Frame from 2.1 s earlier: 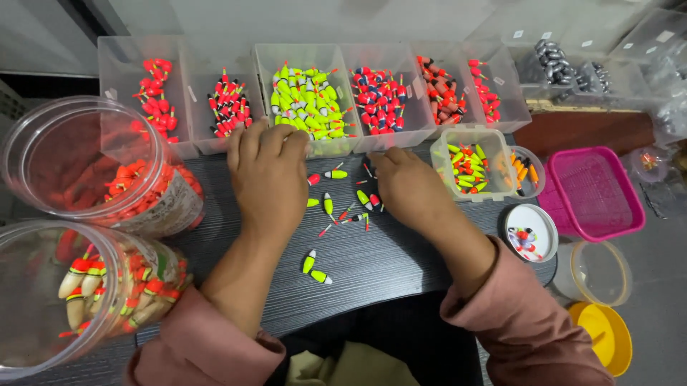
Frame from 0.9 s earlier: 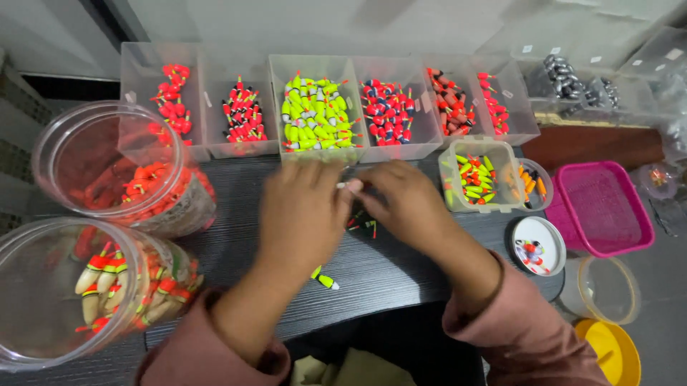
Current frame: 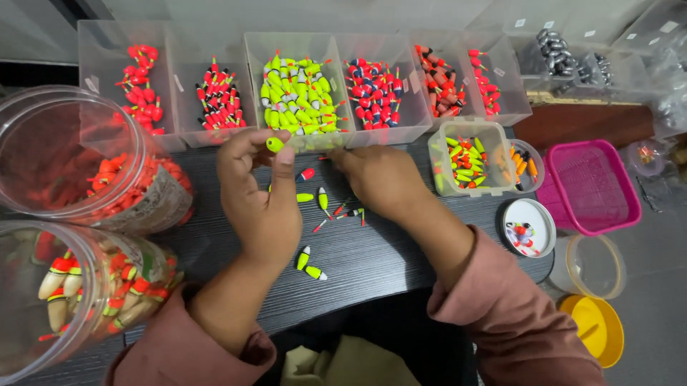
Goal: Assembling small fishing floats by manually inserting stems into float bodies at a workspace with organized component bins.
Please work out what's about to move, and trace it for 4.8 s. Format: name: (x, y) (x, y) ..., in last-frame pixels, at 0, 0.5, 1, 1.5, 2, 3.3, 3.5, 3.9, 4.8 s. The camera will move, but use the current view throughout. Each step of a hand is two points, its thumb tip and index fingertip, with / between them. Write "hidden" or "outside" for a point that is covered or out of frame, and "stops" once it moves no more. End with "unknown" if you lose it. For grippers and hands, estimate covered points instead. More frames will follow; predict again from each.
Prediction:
yellow float body with white tip: (275, 144) (329, 158) (344, 171) (340, 171) (336, 170) (332, 122) (335, 126) hidden hidden
red float body with dark tip: (376, 195) (376, 195) (376, 195) (376, 195) (376, 195) (376, 195) (376, 195) (376, 195) (354, 176)
thin red and white stem: (324, 158) (381, 152) (362, 160) hidden hidden hidden hidden hidden hidden
left hand: (284, 148)/(266, 131) (334, 164)/(335, 145) (350, 175)/(350, 157) (346, 175)/(344, 158) (341, 177)/(336, 160) (322, 158)/(317, 134) (319, 158)/(313, 135) (335, 166)/(338, 151) (352, 181)/(352, 165)
right hand: (342, 168)/(334, 159) (385, 157)/(378, 126) (364, 162)/(363, 154) (357, 165)/(357, 159) (354, 166)/(353, 160) (344, 127)/(347, 113) (352, 130)/(352, 101) (386, 208)/(383, 182) (385, 201)/(386, 200)

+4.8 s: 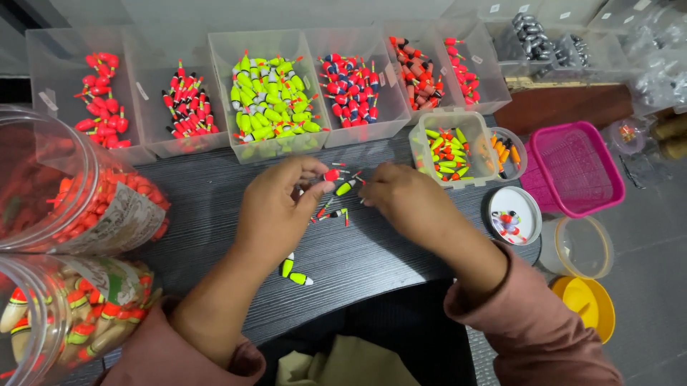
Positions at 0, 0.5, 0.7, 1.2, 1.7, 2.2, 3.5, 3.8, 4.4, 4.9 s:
red float body with dark tip: (334, 175) (336, 181) (337, 181) (341, 191) (334, 179) (380, 111) hidden hidden hidden hidden
yellow float body with white tip: (345, 188) (345, 188) (345, 188) (345, 188) (345, 188) (345, 188) (346, 189) (327, 167) (332, 169) (337, 177)
left hand: (327, 181)/(325, 166) (334, 183)/(339, 168) (333, 184)/(338, 171) (333, 194)/(341, 187) (328, 178)/(331, 168) (304, 163)/(309, 149) (341, 201)/(337, 190) (321, 175)/(337, 157) (328, 174)/(327, 161) (338, 184)/(335, 168)
right hand: (365, 199)/(366, 197) (349, 182)/(346, 177) (349, 180)/(348, 177) (355, 189)/(352, 196) (338, 175)/(339, 183) (387, 110)/(391, 117) (362, 183)/(364, 178) (359, 185)/(365, 183) (351, 187)/(351, 174) (353, 185)/(351, 180)

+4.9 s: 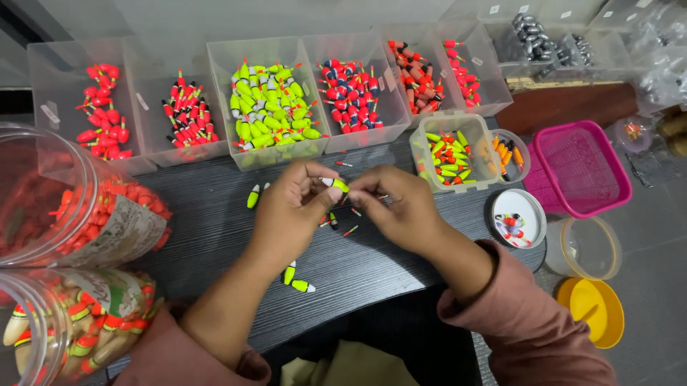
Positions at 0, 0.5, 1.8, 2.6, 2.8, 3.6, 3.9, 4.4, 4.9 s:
yellow float body with white tip: (302, 210) (302, 210) (302, 210) (302, 210) (302, 210) (322, 197) (330, 192) (334, 191) (325, 189)
thin red and white stem: (343, 164) (343, 164) (343, 164) (340, 164) (340, 171) (341, 180) (342, 185) (342, 186) hidden
left hand: (339, 190)/(335, 175) (337, 188)/(333, 171) (278, 161)/(276, 142) (274, 151)/(271, 141) (269, 168)/(268, 151) (296, 209)/(312, 203) (325, 199)/(330, 184) (333, 194)/(337, 184) (331, 194)/(324, 182)
right hand: (353, 192)/(351, 186) (347, 187)/(348, 172) (358, 163)/(352, 155) (349, 169)/(347, 158) (343, 176)/(342, 161) (344, 175)/(344, 168) (349, 179)/(346, 175) (344, 183)/(347, 181) (337, 180)/(337, 181)

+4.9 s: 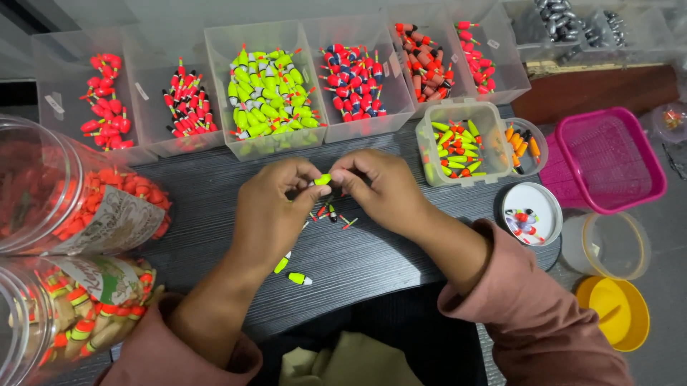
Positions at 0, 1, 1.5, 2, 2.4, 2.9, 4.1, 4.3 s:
yellow float body with white tip: (321, 180) (278, 142) hidden hidden hidden hidden hidden hidden
yellow float body with white tip: (285, 203) (285, 203) (285, 203) (286, 201) (330, 189) (333, 191) (324, 183) (322, 179)
left hand: (327, 185)/(320, 172) (275, 152)/(283, 128) (268, 142)/(254, 109) (278, 209)/(281, 195) (325, 197)/(332, 186) (327, 196)/(334, 187) (323, 186)/(330, 173) (321, 182)/(325, 166)
right hand: (334, 171)/(334, 172) (343, 184)/(345, 169) (343, 219)/(347, 214) (350, 167)/(345, 162) (345, 178)/(342, 170) (341, 181)/(338, 173) (334, 178)/(334, 179) (332, 177)/(328, 170)

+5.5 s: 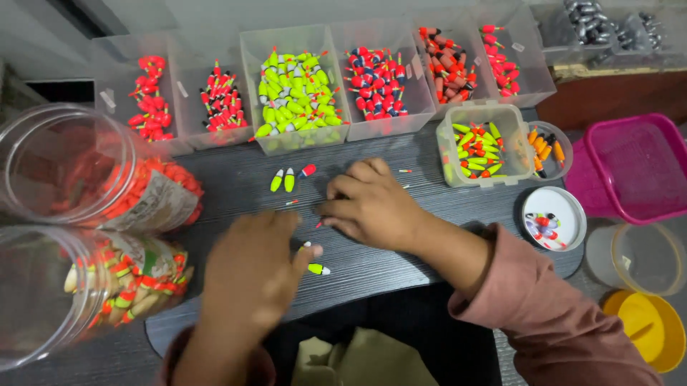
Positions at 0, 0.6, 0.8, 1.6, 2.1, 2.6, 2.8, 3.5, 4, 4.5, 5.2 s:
yellow float body with white tip: (307, 246) (305, 230) (334, 225) (342, 233) (340, 232) (334, 222) (341, 143) hidden hidden hidden hidden
red float body with dark tip: (308, 170) (308, 170) (308, 170) (308, 170) (308, 170) (308, 170) (308, 170) (316, 167) (315, 160) (319, 164) (324, 170)
thin red and white stem: (320, 224) (439, 186) (366, 218) (351, 233) hidden hidden hidden hidden hidden hidden hidden
thin red and white stem: hidden hidden hidden hidden hidden hidden hidden (368, 163) (353, 165) (337, 167) (331, 172)
left hand: (319, 251)/(296, 228) (307, 228)/(303, 220) (326, 222)/(320, 213) (330, 228)/(323, 224) (329, 223)/(328, 216) (330, 220)/(321, 204) (301, 195)/(286, 170) (308, 178)/(301, 167) (308, 173)/(305, 162) (311, 171)/(309, 162) (317, 177)/(313, 167)
right hand: (320, 223)/(321, 212) (444, 193)/(441, 179) (376, 217)/(376, 207) (354, 235)/(355, 228) (352, 236)/(351, 232) (343, 223)/(346, 219) (358, 144)/(360, 137) (375, 167)/(374, 160) (366, 163)/(367, 157) (340, 171)/(341, 165) (341, 171)/(335, 166)

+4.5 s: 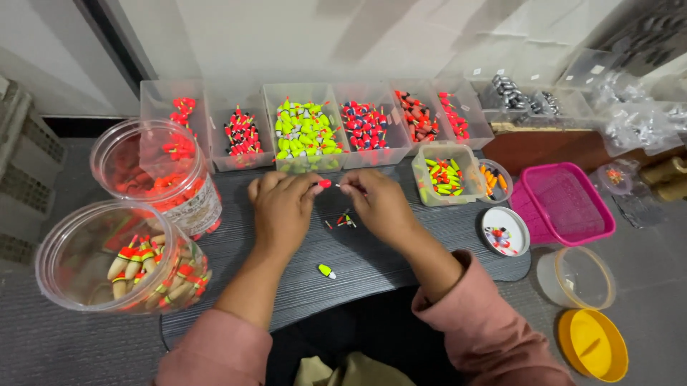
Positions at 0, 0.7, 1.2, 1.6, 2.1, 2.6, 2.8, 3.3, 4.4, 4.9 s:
red float body with dark tip: (324, 183) (329, 188) (331, 193) (334, 191) (390, 129) hidden hidden hidden hidden hidden
yellow float body with white tip: (287, 199) (287, 199) (287, 199) (287, 199) (287, 199) (285, 200) (286, 195) (314, 188) (321, 193) (380, 132)
thin red and white stem: hidden hidden hidden hidden hidden (361, 199) (359, 194) (327, 192) hidden hidden
left hand: (320, 187)/(318, 180) (326, 191)/(322, 184) (329, 197)/(326, 189) (330, 195)/(328, 189) (297, 196)/(281, 190) (287, 208)/(281, 195) (285, 199)/(282, 193) (314, 196)/(313, 180) (321, 194)/(318, 183) (287, 196)/(298, 178)
right hand: (342, 189)/(342, 184) (344, 187)/(339, 183) (341, 193)/(339, 188) (341, 197)/(334, 192) (401, 130)/(395, 126) (367, 200)/(367, 197) (363, 196)/(364, 193) (332, 197)/(328, 191) (327, 204)/(325, 191) (387, 138)/(385, 131)

